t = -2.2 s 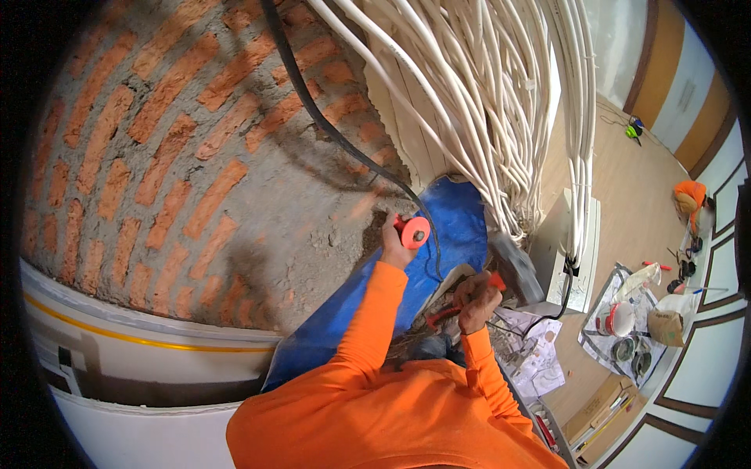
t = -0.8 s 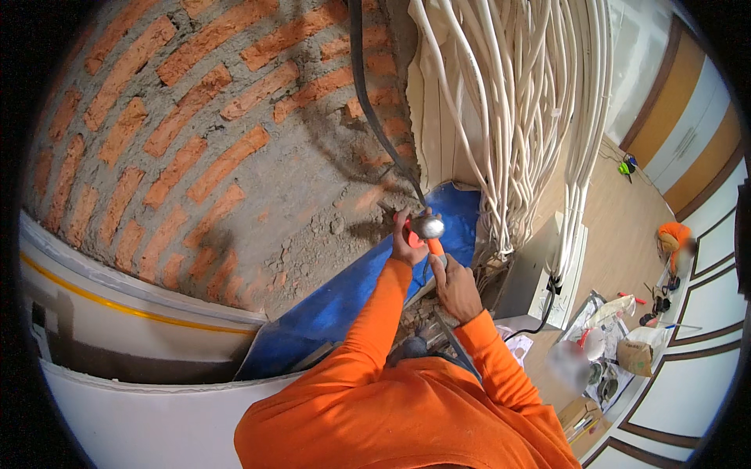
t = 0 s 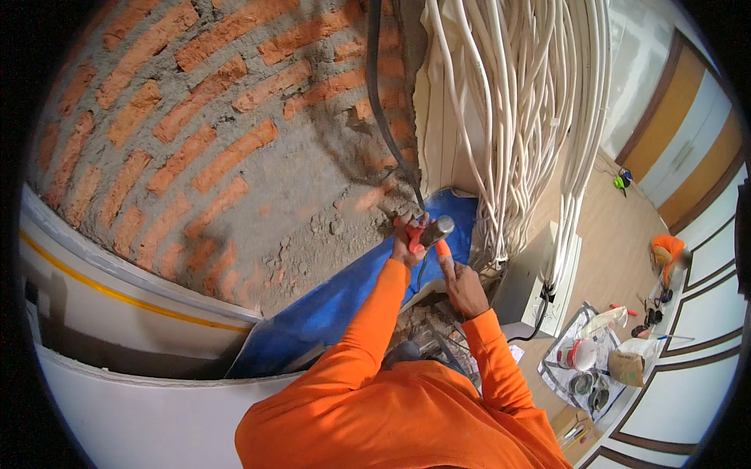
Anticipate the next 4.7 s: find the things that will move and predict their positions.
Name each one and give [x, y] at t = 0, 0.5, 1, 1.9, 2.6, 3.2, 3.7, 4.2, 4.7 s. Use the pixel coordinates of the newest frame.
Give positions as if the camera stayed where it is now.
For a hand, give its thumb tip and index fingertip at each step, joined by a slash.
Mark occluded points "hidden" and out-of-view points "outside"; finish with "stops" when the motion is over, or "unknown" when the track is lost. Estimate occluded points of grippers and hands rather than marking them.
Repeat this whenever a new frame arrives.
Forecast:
chisel with red hand guard: [411, 234] [408, 237] [410, 239] [354, 264] [356, 294] [410, 259] [344, 318] [383, 257] [384, 261]
hammer with orange and black handle: [442, 249] [444, 253] [440, 260] [409, 241] [413, 260] [440, 306] [458, 313] [453, 332] [469, 338]
left hand: [403, 214]/[408, 226] [409, 214]/[409, 221] [408, 217]/[407, 225] [360, 237]/[366, 246] [362, 273]/[362, 278] [410, 235]/[413, 244] [335, 288]/[342, 292] [377, 238]/[385, 237] [367, 243]/[381, 240]
right hand: [444, 261]/[448, 276] [445, 264]/[448, 280] [440, 269]/[444, 283] [412, 253]/[416, 262] [412, 270]/[419, 278] [434, 318]/[438, 325] [449, 322]/[453, 329] [446, 341]/[448, 346] [461, 343]/[462, 351]

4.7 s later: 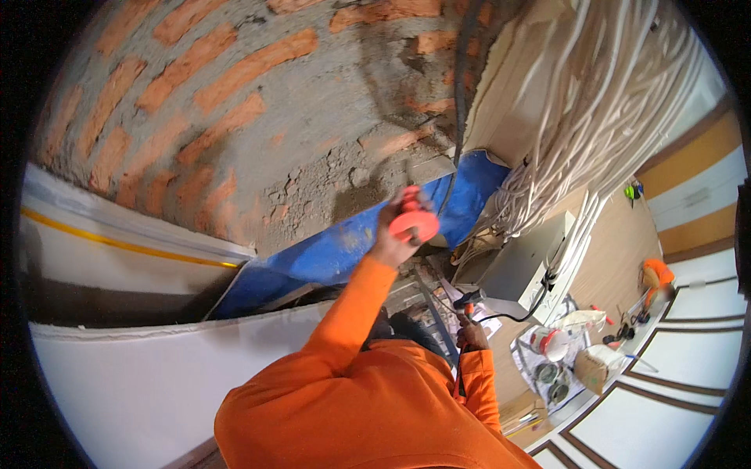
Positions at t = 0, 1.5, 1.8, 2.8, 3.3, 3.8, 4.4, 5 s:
chisel with red hand guard: [412, 217] [430, 178] [460, 175] [391, 197] [429, 189] [436, 180] [438, 178] [423, 163]
hammer with orange and black handle: [469, 310] [466, 311] [460, 311] [467, 303] [486, 291] [464, 229] [459, 228] [503, 296]
left hand: [398, 193]/[413, 192] [421, 160]/[431, 161] [449, 163]/[458, 159] [381, 171]/[397, 173] [421, 163]/[428, 169] [428, 152]/[437, 160] [430, 152]/[437, 160] [433, 172]/[434, 164]
right hand: [460, 313]/[459, 321] [459, 315]/[458, 324] [453, 319]/[456, 328] [459, 311]/[459, 316] [475, 306]/[475, 312] [457, 234]/[452, 242] [457, 235]/[451, 237] [499, 302]/[486, 314]

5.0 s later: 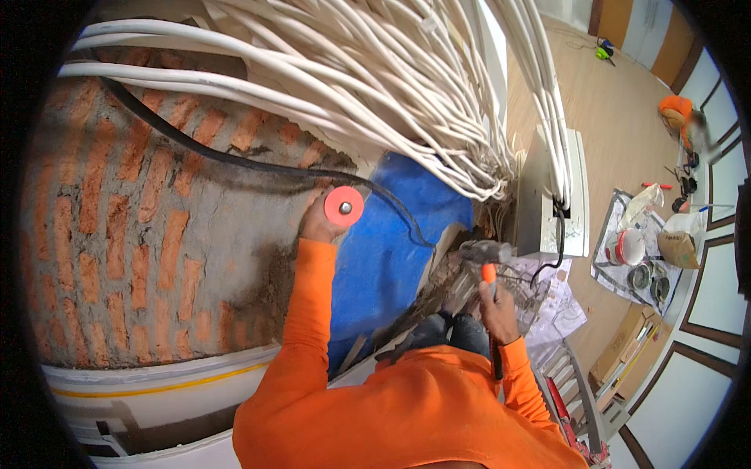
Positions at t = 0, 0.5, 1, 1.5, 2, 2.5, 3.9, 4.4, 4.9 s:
chisel with red hand guard: [343, 205] [350, 263] [352, 240] [351, 242] [344, 242] [342, 249] [326, 215] [320, 170] [318, 134]
hammer with orange and black handle: [488, 273] [486, 260] [433, 280] [393, 266] [413, 266] [466, 261] [413, 304] [349, 296] [256, 162]
left hand: [355, 206]/[353, 199] [332, 240]/[338, 240] [327, 227]/[334, 226] [332, 224]/[339, 227] [328, 223]/[333, 226] [326, 227]/[331, 233] [305, 211]/[306, 209] [295, 176]/[302, 166] [297, 149]/[303, 135]
right hand: [483, 284]/[483, 299] [485, 269]/[485, 286] [412, 283]/[418, 285] [391, 276]/[395, 273] [410, 274]/[419, 286] [462, 270]/[463, 288] [407, 313]/[420, 322] [345, 315]/[372, 319] [276, 192]/[299, 180]

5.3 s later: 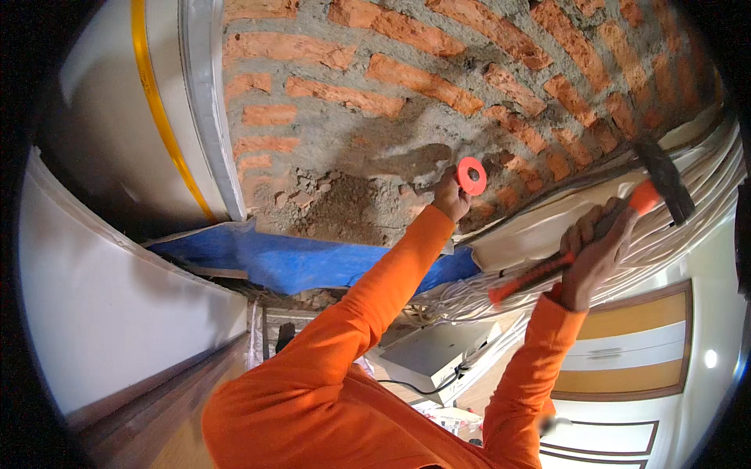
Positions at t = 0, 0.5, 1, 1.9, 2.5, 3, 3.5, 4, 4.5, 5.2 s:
chisel with red hand guard: [469, 176] [469, 169] [461, 160] [465, 177] [464, 182] [385, 206] [426, 232] [443, 230] [437, 217] [402, 238]
hammer with orange and black handle: [642, 199] [632, 200] [531, 192] [609, 223] [494, 206] [500, 300] [478, 324] [477, 311] [466, 265] [480, 344]
left hand: [456, 164]/[458, 165] [454, 160]/[458, 163] [452, 151]/[458, 155] [455, 167]/[459, 168] [461, 172]/[467, 171] [381, 186]/[390, 188] [426, 212]/[430, 217] [450, 212]/[455, 217] [446, 221]/[449, 220] [405, 214]/[407, 220]
right hand: [633, 211]/[606, 210] [625, 216]/[596, 217] [532, 209]/[517, 233] [578, 220]/[562, 224] [489, 220]/[477, 238] [501, 312]/[484, 328] [476, 337]/[460, 352] [462, 309]/[455, 313] [462, 274]/[442, 289] [477, 349]/[459, 357]

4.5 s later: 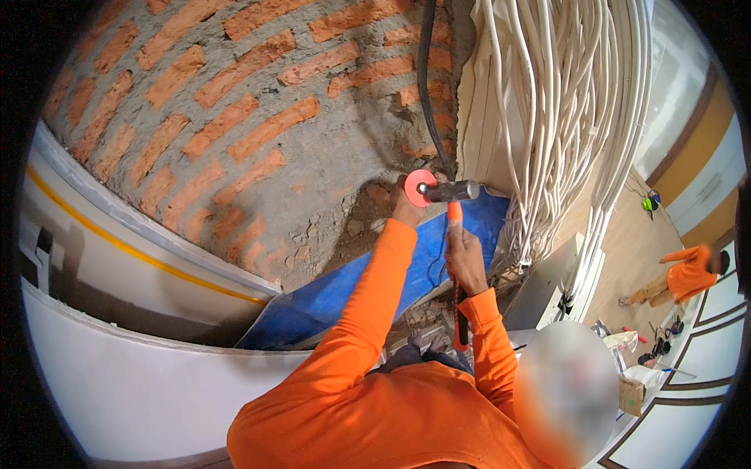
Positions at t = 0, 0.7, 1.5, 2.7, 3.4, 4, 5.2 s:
chisel with red hand guard: [419, 188] [398, 227] [454, 230] [485, 311] [472, 362] [477, 372] [486, 369]
hammer with orange and black handle: [454, 212] [519, 279] [535, 281] [512, 288] [492, 346] [498, 360] [502, 354]
large brick chunk with mortar: [402, 187] [402, 187] [402, 187] [402, 187] [401, 204] [453, 272] hidden
left hand: [429, 185]/[432, 182] [384, 207]/[390, 210] [458, 219]/[455, 221] [498, 291]/[489, 292] [381, 219]/[393, 183] [433, 293]/[444, 263] [372, 226]/[360, 214]
right hand: [454, 223]/[449, 248] [517, 286]/[505, 305] [532, 289]/[521, 304] [493, 305]/[493, 295] [476, 357]/[476, 359] [486, 360]/[479, 363] [495, 358]/[491, 359]

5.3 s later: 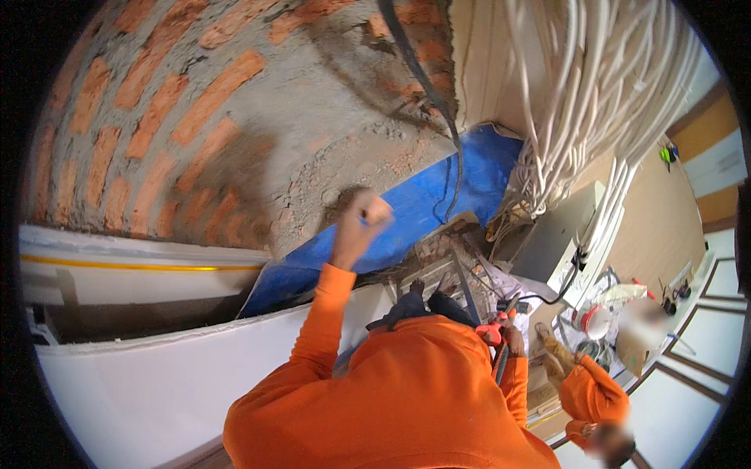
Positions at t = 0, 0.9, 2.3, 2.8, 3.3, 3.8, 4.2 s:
chisel with red hand guard: [492, 331] [493, 324] [494, 320] [486, 321] [480, 322] [476, 324] [458, 326]
hammer with orange and black handle: [510, 314] [509, 305] [510, 304] [502, 305] [497, 304] [492, 307] [474, 300]
left hand: [390, 220]/[379, 199] [381, 153]/[380, 137] [310, 206]/[279, 196] [338, 167]/[310, 169] [409, 163]/[397, 148] [434, 183]/[443, 170] [388, 147]/[388, 129]
right hand: [504, 320]/[499, 319] [502, 320]/[499, 320] [497, 318]/[495, 317] [492, 315]/[490, 314] [487, 314]/[484, 313] [482, 312]/[478, 315] [461, 316]/[460, 312]

